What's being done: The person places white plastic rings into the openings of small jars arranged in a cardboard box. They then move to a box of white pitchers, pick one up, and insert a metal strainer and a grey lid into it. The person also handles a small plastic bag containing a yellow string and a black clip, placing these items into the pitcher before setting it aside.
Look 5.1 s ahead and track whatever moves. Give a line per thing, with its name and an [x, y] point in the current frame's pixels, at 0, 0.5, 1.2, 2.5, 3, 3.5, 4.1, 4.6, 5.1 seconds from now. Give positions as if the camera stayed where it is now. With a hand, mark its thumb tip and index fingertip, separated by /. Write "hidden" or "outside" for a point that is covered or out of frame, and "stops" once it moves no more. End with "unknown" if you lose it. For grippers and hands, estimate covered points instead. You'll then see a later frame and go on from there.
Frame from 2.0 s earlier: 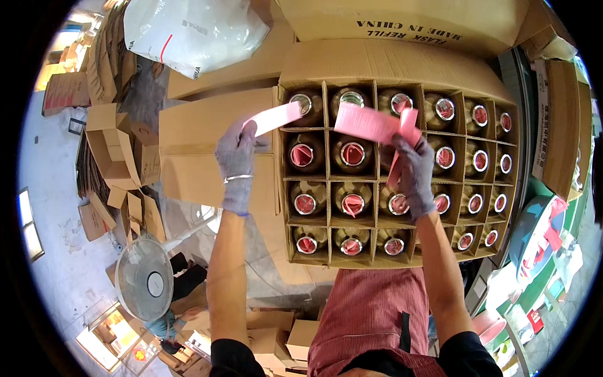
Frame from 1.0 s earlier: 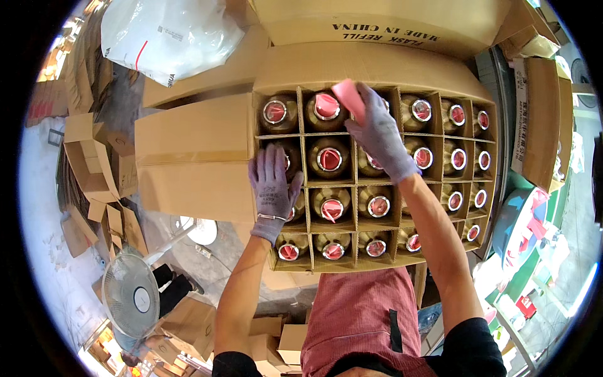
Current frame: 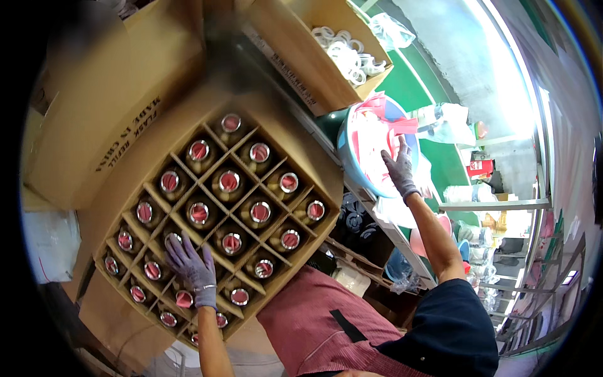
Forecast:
bunch of white plastic rings: hidden hidden [342, 54] [186, 267] [186, 280] stops
white plastic ring: hidden hidden hidden [131, 301] [139, 290] [139, 293] stops
white plastic ring: hidden hidden hidden hidden [216, 283] [192, 281] [222, 300] [208, 304] [195, 308]
left hand: [203, 245]/[181, 231] [218, 215]/[198, 195] [219, 219]/[197, 201] [139, 303]/[133, 302] [152, 293]/[138, 286] [158, 293]/[137, 292] [166, 323]/[159, 323] [167, 313]/[157, 310] [192, 309]/[176, 302]
right hand: [385, 153]/[401, 136] [330, 90]/[323, 60] [335, 61]/[338, 47] [210, 265]/[200, 257] [216, 278]/[215, 272] [196, 277]/[193, 268] [212, 296]/[212, 288] [202, 301]/[195, 289] [199, 310]/[195, 301]

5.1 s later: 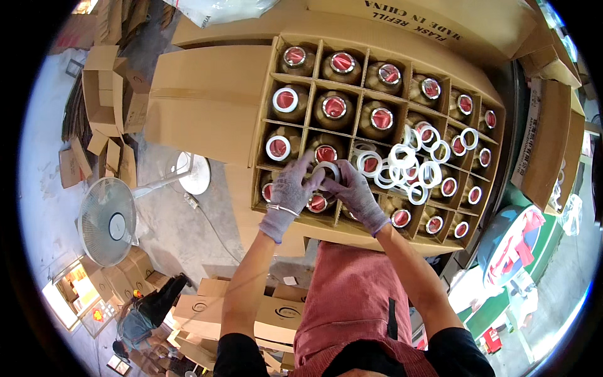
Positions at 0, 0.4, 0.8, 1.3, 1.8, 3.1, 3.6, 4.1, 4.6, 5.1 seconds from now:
white plastic ring: [326, 175] [321, 155] stops
white plastic ring: hidden hidden hidden [351, 155] [328, 109] [333, 107] stops
white plastic ring: hidden hidden hidden [407, 158] [395, 137] [373, 120] [376, 118] stops
white plastic ring: hidden hidden hidden hidden hidden [349, 64] [334, 64] [332, 64] [339, 63] [339, 63]
white plastic ring: hidden hidden hidden hidden hidden hidden hidden [422, 136] [423, 134] [376, 73]
white plastic ring: hidden hidden hidden hidden hidden [439, 152] [439, 152] [439, 152] [433, 151] [449, 115]
left hand: [316, 173]/[311, 150] [317, 158]/[306, 150] [330, 161]/[321, 144] [350, 172]/[348, 164] [322, 123]/[323, 113] [343, 65]/[344, 66] [330, 66]/[321, 60] [318, 62]/[326, 50] [424, 143]/[423, 133] [372, 86]/[373, 78]
right hand: [324, 180]/[326, 170] [372, 156]/[372, 150] [372, 163]/[370, 156] [407, 153]/[405, 142] [398, 130]/[400, 124] [378, 124]/[378, 113] [377, 136]/[373, 114] [377, 140]/[376, 122] [436, 141]/[439, 132] [453, 112]/[456, 112]

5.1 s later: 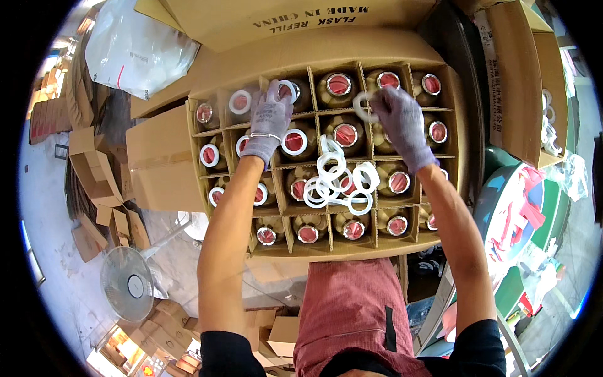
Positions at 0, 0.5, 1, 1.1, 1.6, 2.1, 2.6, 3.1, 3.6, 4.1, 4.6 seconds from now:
white plastic ring: [367, 106] [339, 86] stops
white plastic ring: hidden hidden hidden [332, 146] [389, 104] [436, 71] [432, 86] stops
white plastic ring: hidden hidden hidden hidden hidden [337, 201] [331, 193] [326, 185] [202, 111] stops
white plastic ring: [407, 119] [407, 119] [407, 119] [407, 119] [407, 119] [407, 119] [407, 119] [405, 120] [412, 62] [388, 81] [385, 82]
white plastic ring: hidden hidden hidden hidden hidden [337, 207] [355, 369] [323, 346] [323, 346] [323, 346] [325, 365]
left hand: [287, 106]/[286, 97] [296, 105]/[286, 79] [315, 145]/[321, 135] [319, 146]/[322, 136] [320, 151]/[318, 143] [324, 198]/[350, 193] outside/[437, 359] [327, 183]/[340, 173] [196, 111]/[194, 114] [208, 114]/[203, 111] [286, 335]/[311, 341]
right hand: [372, 99]/[377, 97] [353, 97]/[349, 91] [345, 130]/[343, 116] [340, 150]/[337, 136] [334, 145]/[335, 138] [440, 82]/[440, 74] [444, 105]/[436, 87] [419, 115]/[417, 96] [416, 70]/[415, 60] [397, 94]/[390, 83] [384, 106]/[382, 75]

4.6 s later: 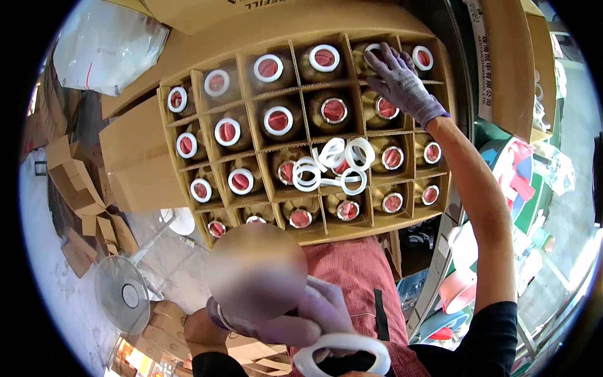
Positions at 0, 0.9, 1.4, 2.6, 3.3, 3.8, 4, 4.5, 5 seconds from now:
white plastic ring: [341, 356] [220, 224] [223, 223] [218, 228] stops
white plastic ring: hidden [324, 183] [292, 239] [258, 223] stops
white plastic ring: hidden [330, 181] [299, 236] [295, 253] [311, 245] [326, 272] [361, 373] [323, 329] [299, 218]
white plastic ring: hidden hidden hidden [295, 255] [310, 248] [327, 274] [360, 371] [340, 367] [354, 364]
left hand: [310, 343]/[336, 343] [231, 235]/[218, 226] [228, 230]/[209, 213] [258, 226]/[245, 220] [294, 251]/[293, 243] [301, 268]/[320, 274] [309, 371]/[344, 362] [297, 319]/[316, 314] [310, 236]/[305, 220]
right hand: [372, 80]/[370, 48] [335, 180]/[334, 164] [301, 237]/[301, 219] [295, 250]/[292, 239] [313, 239]/[309, 228] [341, 262]/[339, 259] [397, 360]/[366, 347] [345, 346]/[337, 324] [376, 356]/[361, 353]

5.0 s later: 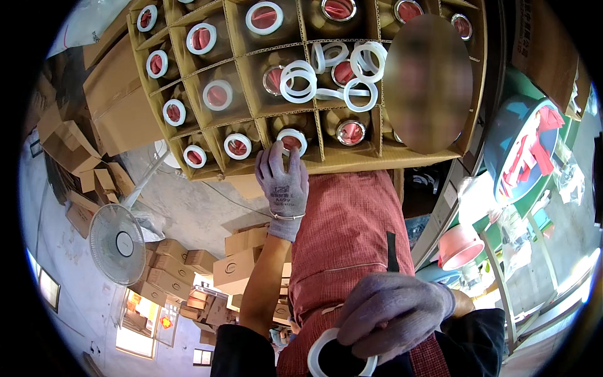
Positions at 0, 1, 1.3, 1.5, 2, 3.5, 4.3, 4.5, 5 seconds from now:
white plastic ring: [341, 356] [349, 133] [345, 133] [354, 134] stops
white plastic ring: hidden [298, 83] [295, 80] [324, 126] [429, 70] [414, 76] stops
white plastic ring: hidden hidden [297, 77] [330, 124] [471, 77] [461, 83] stops
white plastic ring: hidden hidden hidden hidden hidden [401, 38] [407, 13] [411, 13] [411, 13]
white plastic ring: hidden hidden hidden hidden hidden [339, 47] [326, 8] [406, 272] [401, 113]
white plastic ring: hidden hidden hidden hidden hidden [343, 49] [334, 9] [372, 267] [392, 120]
left hand: [304, 164]/[298, 145] [300, 135]/[291, 111] [300, 101]/[296, 84] [316, 138]/[321, 122] [417, 79]/[422, 61] [335, 40]/[327, 41] [322, 6]/[314, 11] [406, 225]/[413, 184] [385, 131]/[380, 104]
right hand: [371, 346]/[352, 343] [351, 143]/[360, 122] [345, 144]/[354, 116] [350, 150]/[363, 116] [470, 91]/[476, 83] [401, 55]/[409, 51] [408, 31]/[410, 12] [441, 86]/[456, 54] [426, 159]/[420, 103]

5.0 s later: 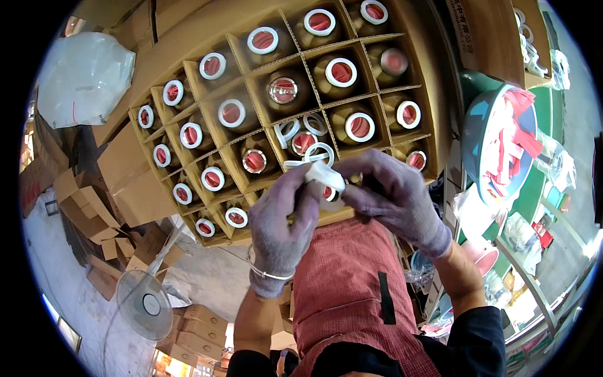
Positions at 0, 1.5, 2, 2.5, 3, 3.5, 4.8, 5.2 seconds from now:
bunch of white plastic rings: [306, 144] [306, 144] [306, 144] [306, 144] [306, 144] [317, 158] [416, 189] [463, 164]
white plastic ring: [322, 175] [284, 90] stops
white plastic ring: [328, 179] [396, 63] stops
white plastic ring: hidden hidden [403, 156] [417, 162] stops
white plastic ring: [286, 132] [286, 132] [284, 136] [252, 161] stops
left hand: [318, 190]/[311, 171] [289, 136]/[271, 134] [284, 143]/[278, 139] [263, 173]/[257, 165] [266, 164]/[248, 151] [273, 168]/[266, 155] [362, 180]/[361, 167] [370, 207]/[376, 179]
right hand: [344, 206]/[338, 162] [322, 137]/[327, 129] [411, 157]/[408, 153] [423, 165]/[428, 154] [372, 171]/[377, 152] [328, 161]/[324, 150] [419, 185]/[417, 179] [471, 157]/[468, 149]

